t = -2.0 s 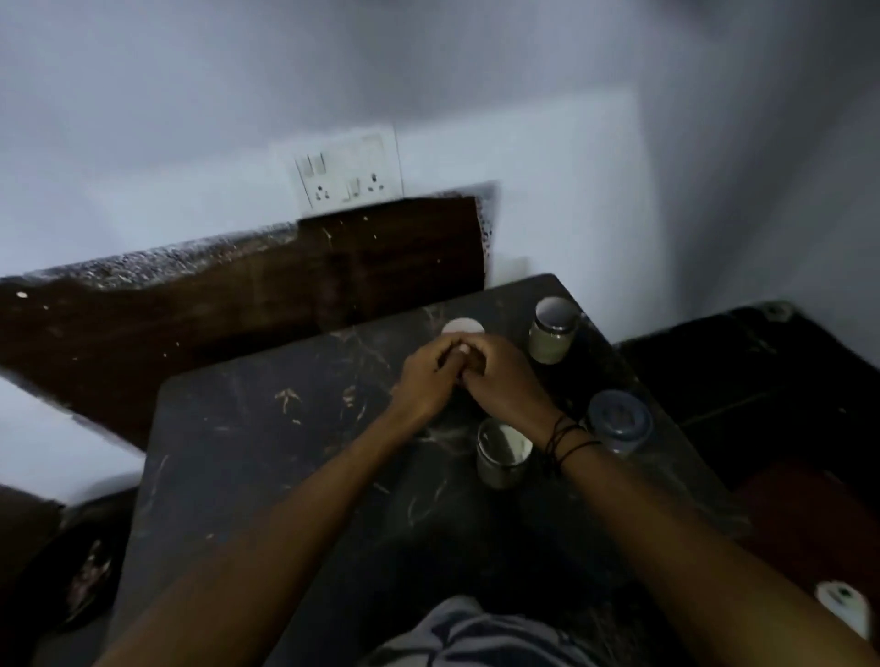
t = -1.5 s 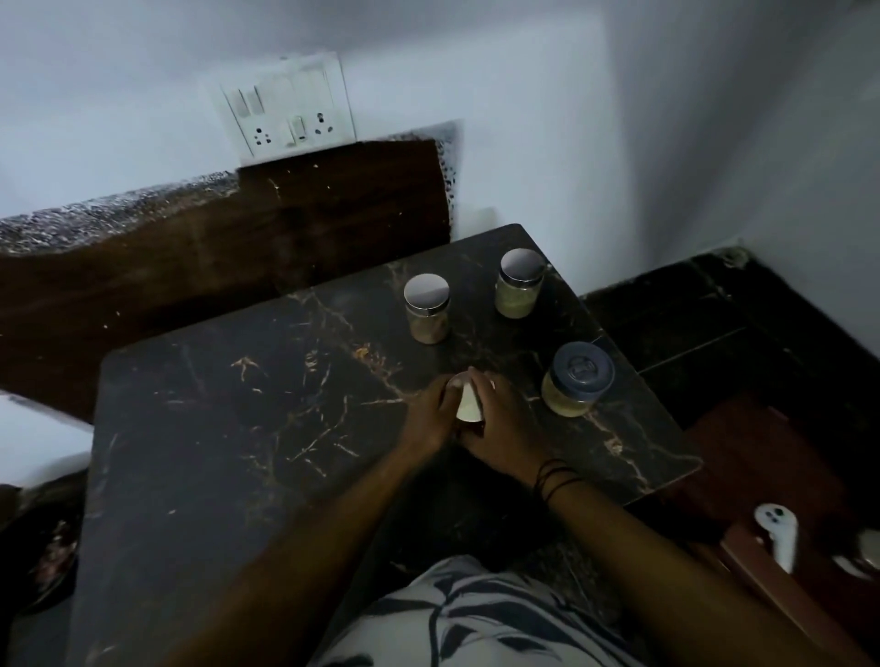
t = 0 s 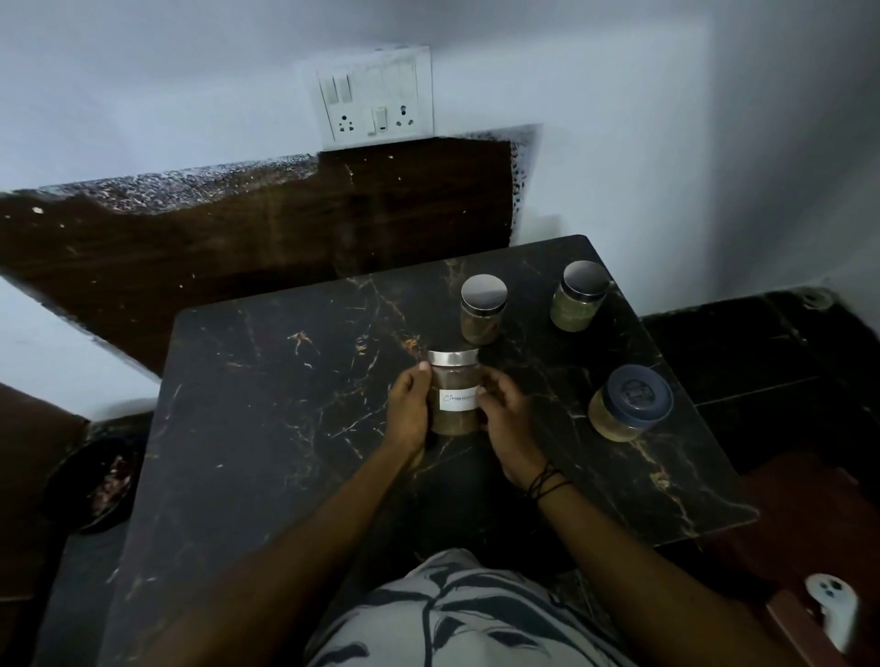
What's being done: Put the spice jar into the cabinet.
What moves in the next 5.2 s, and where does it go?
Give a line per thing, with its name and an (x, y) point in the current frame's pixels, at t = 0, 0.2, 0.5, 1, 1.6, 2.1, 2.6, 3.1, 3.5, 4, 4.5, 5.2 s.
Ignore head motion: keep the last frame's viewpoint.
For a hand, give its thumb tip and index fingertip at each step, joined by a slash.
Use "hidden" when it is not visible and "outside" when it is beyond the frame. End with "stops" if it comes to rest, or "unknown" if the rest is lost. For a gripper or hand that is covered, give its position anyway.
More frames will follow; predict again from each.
steel-lidded cinnamon jar: (455, 392) (447, 378) (430, 276) outside hidden outside outside outside stops
left hand: (424, 366)/(440, 374) (414, 352)/(422, 362) (392, 263)/(399, 266) outside unknown
right hand: (478, 390)/(475, 369) (470, 374)/(471, 356) (458, 281)/(463, 259) outside unknown

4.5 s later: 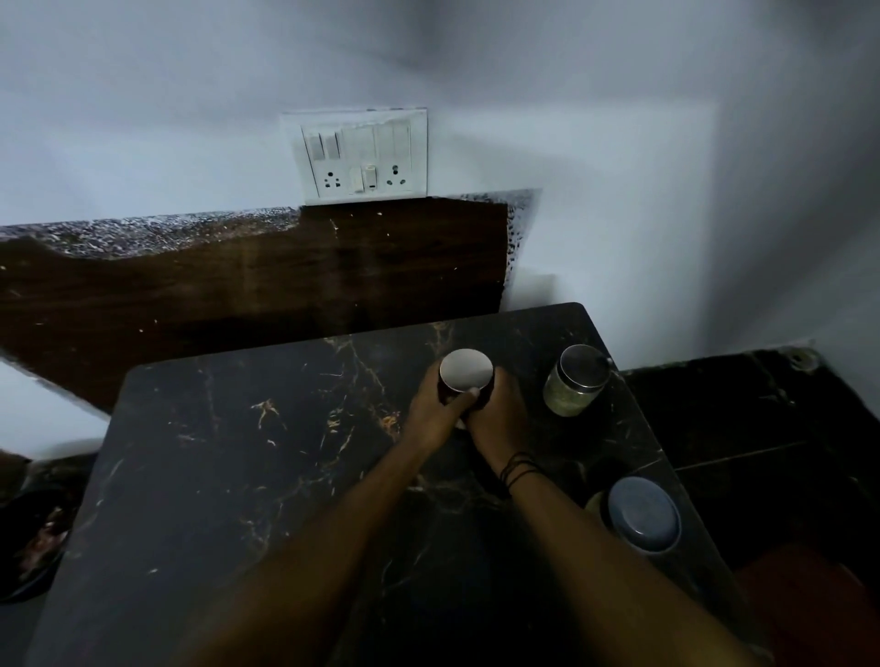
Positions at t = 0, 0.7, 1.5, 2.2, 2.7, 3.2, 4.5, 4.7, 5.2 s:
steel-lidded cinnamon jar: (465, 384) (460, 414) (457, 291) hidden hidden outside hidden hidden hidden
left hand: (474, 390)/(454, 359) (442, 387)/(450, 387) (415, 268)/(427, 270) unknown
right hand: (461, 392)/(484, 371) (495, 389)/(465, 386) (489, 301)/(472, 270) outside unknown

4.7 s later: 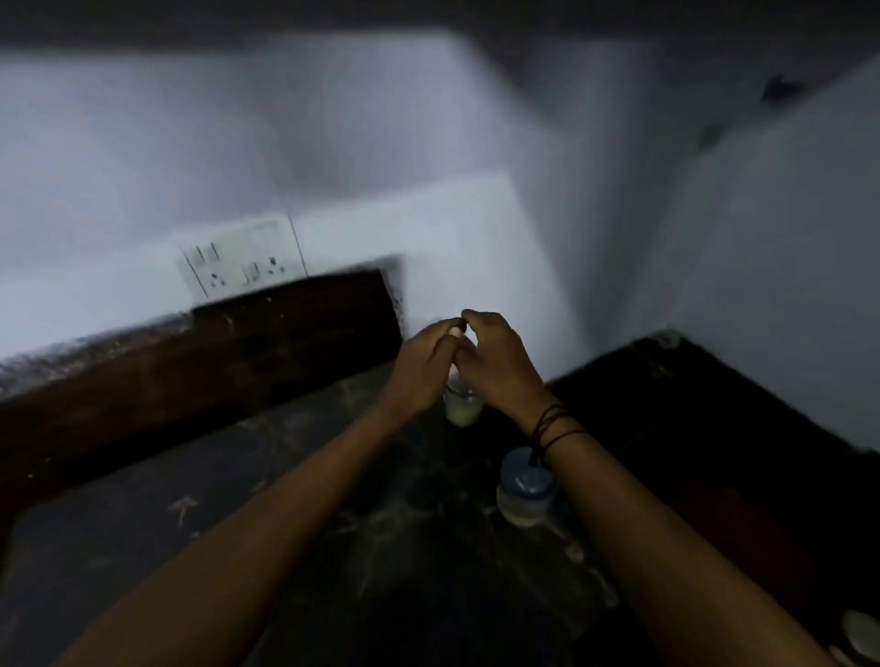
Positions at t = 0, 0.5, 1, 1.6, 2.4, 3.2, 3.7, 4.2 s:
gray-lidded coriander powder jar: (527, 487) (530, 485) (531, 503) (489, 490) (470, 486) (421, 70) outside outside
left hand: (451, 337)/(465, 341) (522, 475)/(522, 459) (519, 483)/(520, 476) (466, 461)/(483, 466) (437, 454)/(445, 463) (365, 75)/(377, 55) outside outside
right hand: (459, 344)/(460, 324) (524, 500)/(529, 476) (514, 528)/(549, 475) (519, 482)/(510, 461) (496, 475)/(480, 465) (472, 93)/(469, 89) outside outside

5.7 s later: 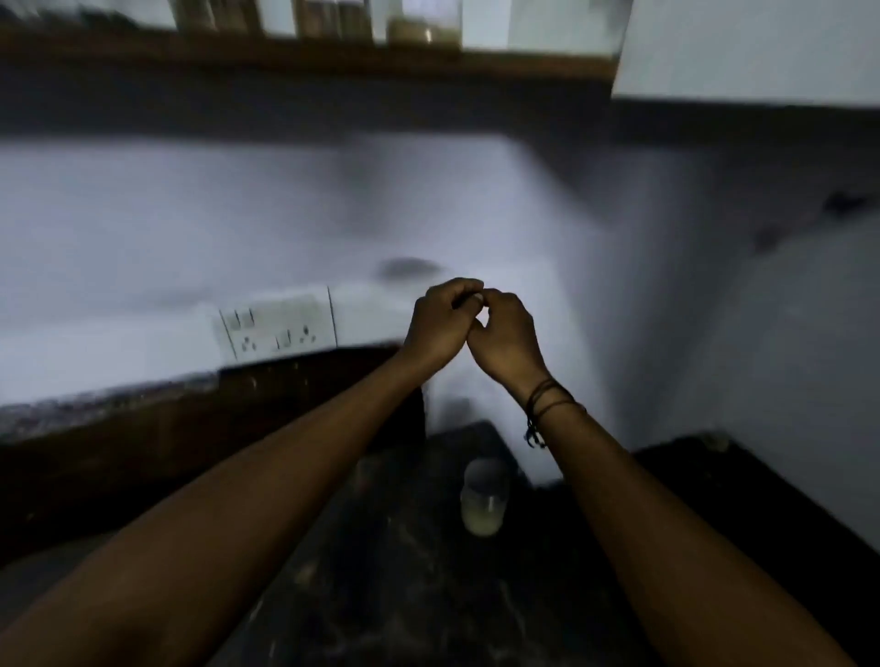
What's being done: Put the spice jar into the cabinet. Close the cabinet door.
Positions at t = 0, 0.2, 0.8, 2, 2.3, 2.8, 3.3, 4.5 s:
steel-lidded jar of green fennel: (484, 496) (484, 496) (487, 502) (459, 510) (459, 445) (472, 203) outside (519, 11)
left hand: (474, 302)/(484, 291) (479, 417)/(488, 410) (485, 488)/(484, 482) (439, 479)/(444, 490) (437, 415)/(440, 426) (434, 180)/(434, 172) outside (529, 16)/(515, 6)
right hand: (470, 317)/(469, 296) (476, 428)/(479, 414) (473, 535)/(491, 490) (482, 490)/(467, 475) (483, 439)/(472, 411) (512, 187)/(512, 185) (562, 21)/outside (542, 49)/(544, 24)

